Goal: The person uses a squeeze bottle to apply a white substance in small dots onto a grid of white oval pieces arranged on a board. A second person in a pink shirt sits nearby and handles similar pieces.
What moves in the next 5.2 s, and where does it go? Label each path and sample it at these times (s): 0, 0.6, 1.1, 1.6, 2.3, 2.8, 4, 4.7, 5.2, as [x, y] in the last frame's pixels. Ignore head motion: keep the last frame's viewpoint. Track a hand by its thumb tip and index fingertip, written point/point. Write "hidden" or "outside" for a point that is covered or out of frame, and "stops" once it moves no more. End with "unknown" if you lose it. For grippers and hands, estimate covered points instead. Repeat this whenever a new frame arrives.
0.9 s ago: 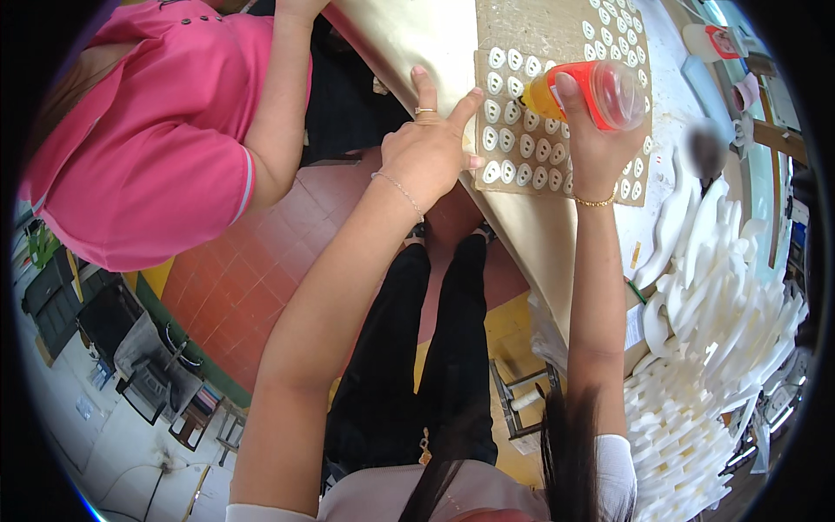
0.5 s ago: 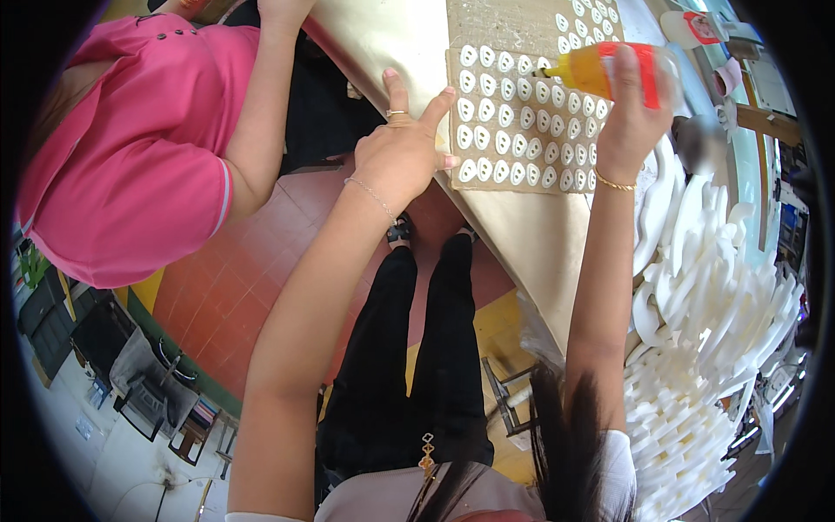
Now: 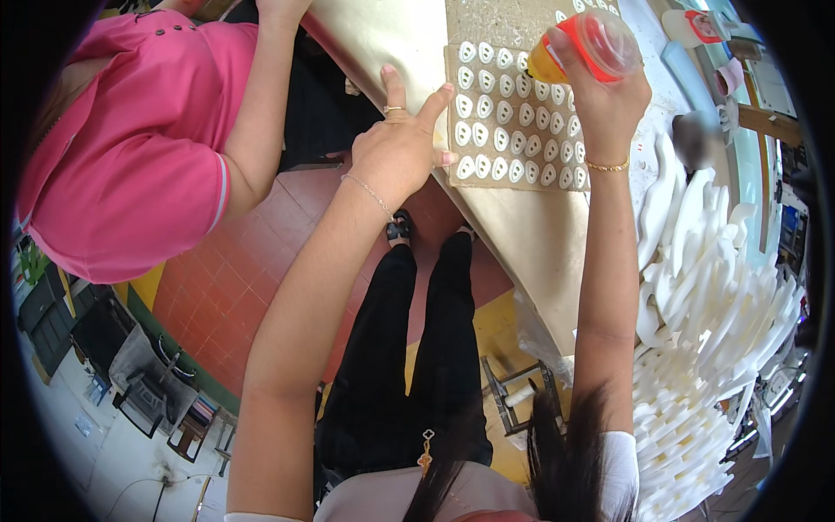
squeeze bottle with yellow cap and red label: [583, 50] [587, 89] [579, 69] [619, 76] [608, 91] [592, 71] [630, 84] [613, 104] [724, 133]
right hand: [550, 35]/[584, 27] [553, 73]/[588, 62] [546, 59]/[582, 50] [613, 53]/[626, 49] [583, 72]/[612, 66] [556, 57]/[592, 52] [610, 60]/[630, 60] [581, 83]/[612, 82] [759, 161]/[733, 119]

